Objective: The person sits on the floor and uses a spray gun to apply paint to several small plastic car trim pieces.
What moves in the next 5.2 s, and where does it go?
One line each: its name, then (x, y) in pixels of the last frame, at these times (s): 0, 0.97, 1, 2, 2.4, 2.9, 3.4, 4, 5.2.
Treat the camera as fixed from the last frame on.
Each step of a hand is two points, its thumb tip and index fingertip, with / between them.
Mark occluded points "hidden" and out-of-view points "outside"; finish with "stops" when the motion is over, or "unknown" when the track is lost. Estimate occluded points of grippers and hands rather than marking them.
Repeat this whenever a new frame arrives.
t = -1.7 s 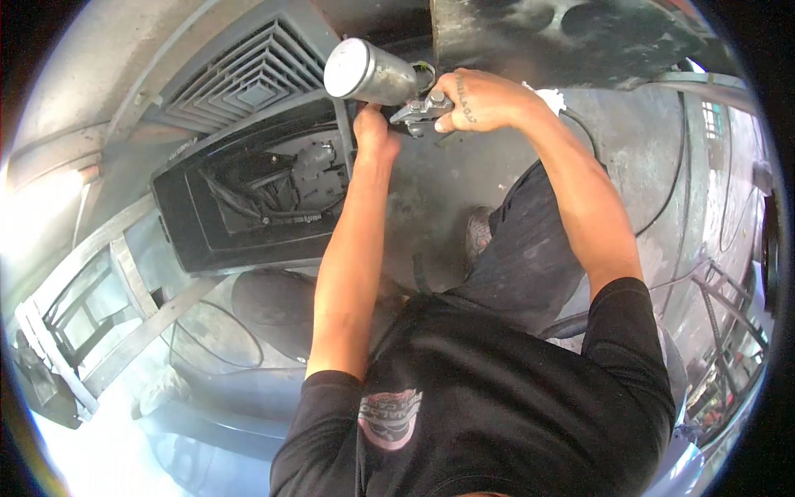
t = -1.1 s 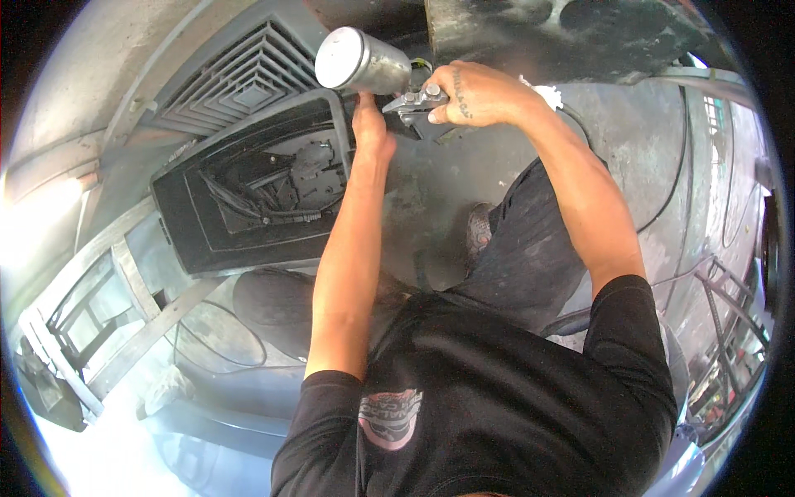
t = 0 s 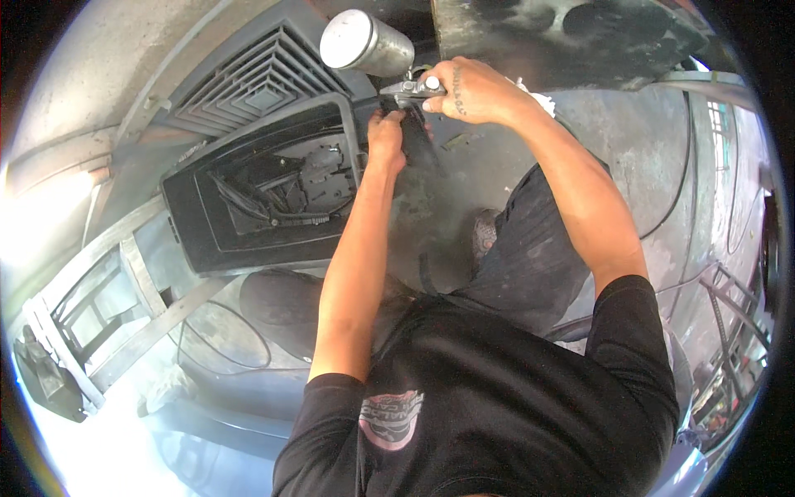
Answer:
flat dark plastic trim panel: (416, 134) (425, 143) (422, 142) (420, 145) (421, 145) (415, 141) (416, 135) (416, 129) (404, 124)
left hand: (402, 108)/(406, 101) (398, 113)/(393, 99) (399, 113)/(392, 100) (403, 110)/(399, 96) (401, 106)/(402, 99) (400, 107)/(405, 100) (403, 109)/(399, 95) (398, 112)/(380, 93) (403, 113)/(394, 91)

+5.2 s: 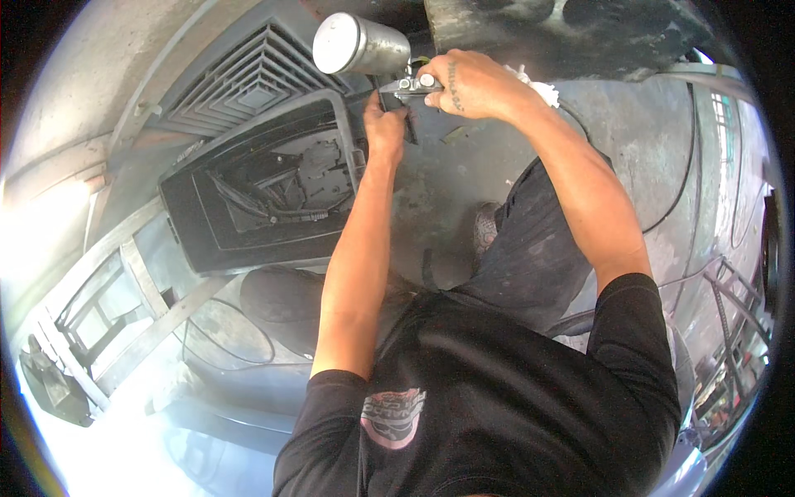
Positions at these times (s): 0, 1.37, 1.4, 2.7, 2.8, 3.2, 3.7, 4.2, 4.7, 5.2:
metal spray gun with paint cup: (395, 70) (393, 73) (394, 76) (397, 79) (399, 79) (414, 76) (402, 69) (398, 67) (404, 63) (437, 55)
flat dark plastic trim panel: (402, 117) (408, 118) (409, 120) (412, 118) (413, 117) (420, 125) (372, 162) (311, 174) (229, 198) (228, 194)
left hand: (401, 105)/(392, 83) (385, 85)/(398, 78) (386, 86)/(396, 75) (383, 84)/(392, 76) (385, 84)/(388, 73) (414, 100)/(401, 86) (378, 156)/(378, 136) (319, 174)/(310, 167) (227, 202)/(221, 196) (226, 194)/(222, 192)
right hand: (432, 98)/(430, 83) (433, 110)/(424, 92) (433, 110)/(424, 92) (435, 109)/(425, 89) (439, 109)/(430, 88) (450, 107)/(443, 86) (430, 109)/(426, 77) (429, 107)/(414, 80) (437, 104)/(420, 75) (458, 99)/(458, 71)

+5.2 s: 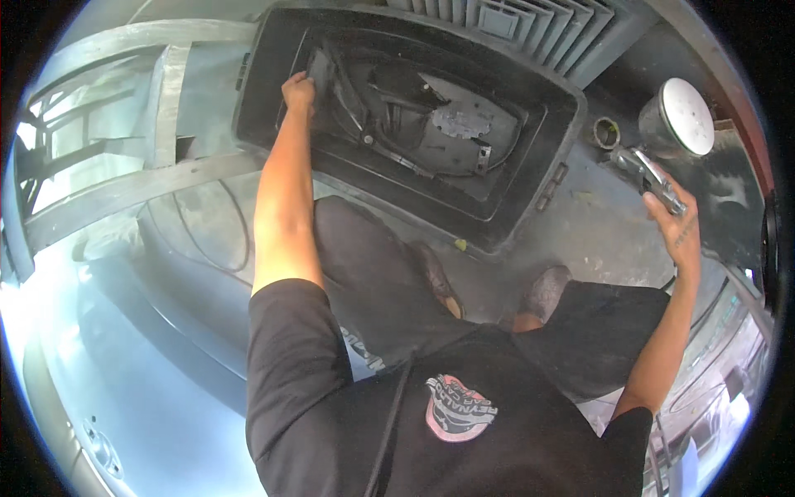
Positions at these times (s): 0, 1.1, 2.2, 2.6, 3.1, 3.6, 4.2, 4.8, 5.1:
metal spray gun with paint cup: (653, 152) (649, 145) (641, 140) (640, 143) (634, 141) stops
black wiper arm: (381, 149) (382, 145) (431, 139) (455, 165) (461, 170) stops
left hand: (311, 78)/(306, 74) (407, 162)/(415, 156) (414, 149)/(422, 138) (438, 173)/(451, 164) (451, 173)/(463, 163) (393, 127)/(393, 128) (373, 129)/(362, 122) (375, 115)/(373, 119) (374, 123)/(371, 128)
right hand: (647, 197)/(651, 172) (645, 192)/(647, 163) (640, 192)/(640, 156) stops

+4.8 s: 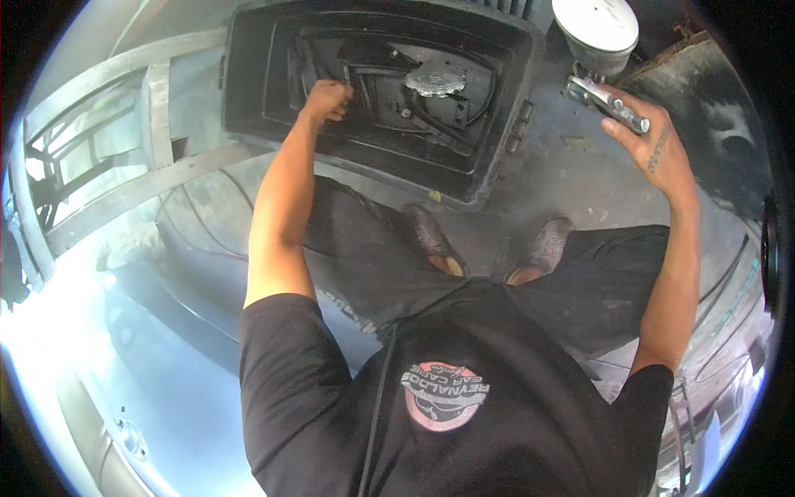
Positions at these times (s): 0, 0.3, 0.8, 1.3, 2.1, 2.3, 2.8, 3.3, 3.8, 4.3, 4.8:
black triangular trim piece with stud: (371, 53) (371, 53) (371, 53) (371, 53) (375, 52) (375, 52) (374, 51) (374, 48) (393, 55) (385, 51) (523, 66)
small black angular trim piece: (361, 91) (361, 91) (416, 87) (425, 79) (417, 81) (417, 81) (417, 81) (417, 81) hidden hidden hidden
left hand: (349, 91)/(350, 95) (348, 99)/(347, 104) (410, 97)/(401, 87) (411, 94)/(415, 84) (362, 65)/(343, 58) (362, 62)/(348, 60) (357, 60)/(357, 59) (365, 63)/(355, 40) (379, 67)/(385, 52) (384, 53)/(381, 43) (506, 49)/(516, 42)

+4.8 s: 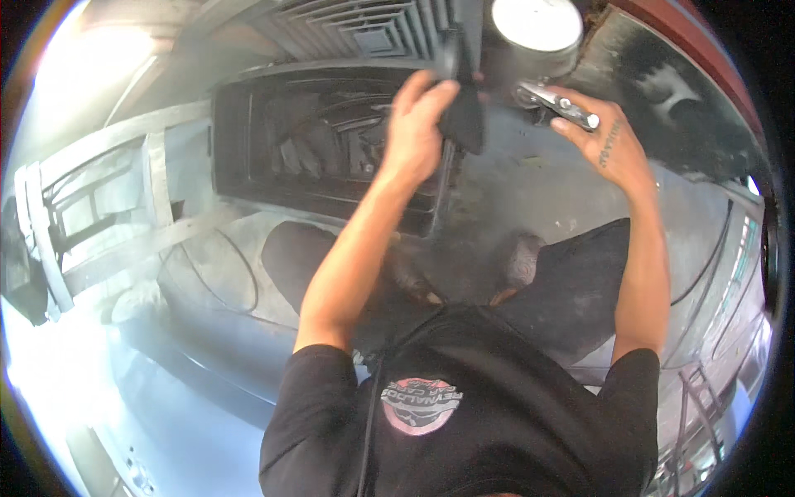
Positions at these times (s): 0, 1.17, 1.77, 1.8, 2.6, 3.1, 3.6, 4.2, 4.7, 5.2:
black triangular trim piece with stud: (461, 99) (353, 125) (335, 126) (336, 126) (333, 123) (508, 124) (519, 132) (505, 107) stops
left hand: (447, 86)/(457, 77) (343, 109)/(335, 88) (336, 104)/(339, 99) (333, 105)/(336, 100) (323, 83)/(334, 79) (503, 84)/(508, 83) (509, 94)/(508, 92) (508, 96)/(506, 81) (506, 121)/(507, 103) (483, 133)/(502, 125)
right hand: (557, 124)/(552, 93) (565, 125)/(566, 99) (561, 134)/(557, 103) (557, 133)/(553, 102) (565, 129)/(562, 101) (557, 129)/(559, 109) (552, 122)/(552, 102) (558, 132)/(560, 109) (568, 133)/(574, 107) (562, 139)/(567, 109)

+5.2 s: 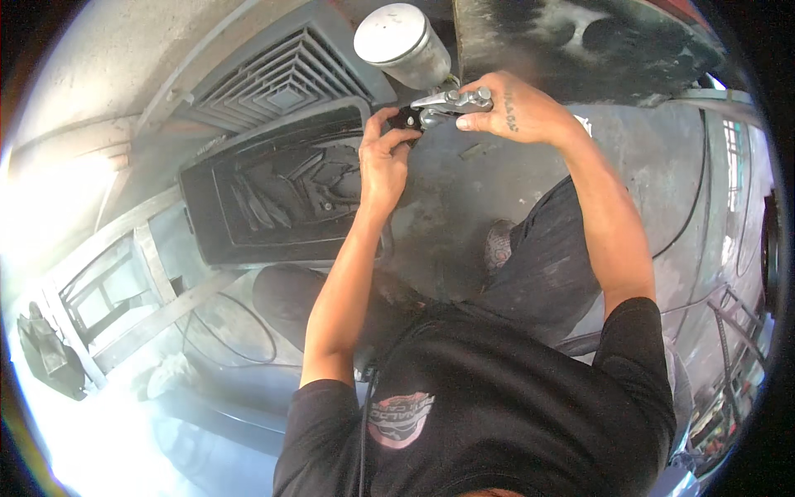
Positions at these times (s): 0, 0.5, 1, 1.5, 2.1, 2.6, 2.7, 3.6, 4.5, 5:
metal spray gun with paint cup: (430, 81) (421, 83) (417, 83) (423, 68) (423, 72) (428, 66) (425, 69) (411, 90) (418, 76) (413, 75)
left hand: (402, 149)/(416, 136) (402, 153)/(418, 141) (407, 154)/(422, 144) (398, 154)/(413, 145) (392, 153)/(405, 146) (381, 157)/(396, 150) (381, 156)/(396, 149) (393, 139)/(397, 127) (388, 150)/(399, 141) (385, 156)/(396, 146)
right hand: (461, 130)/(465, 97) (449, 132)/(456, 99) (449, 126)/(453, 98) (453, 115)/(457, 97) (455, 108)/(456, 90) (456, 107)/(459, 87) (454, 111)/(459, 88) (450, 138)/(451, 101) (452, 118)/(454, 95) (444, 121)/(446, 94)

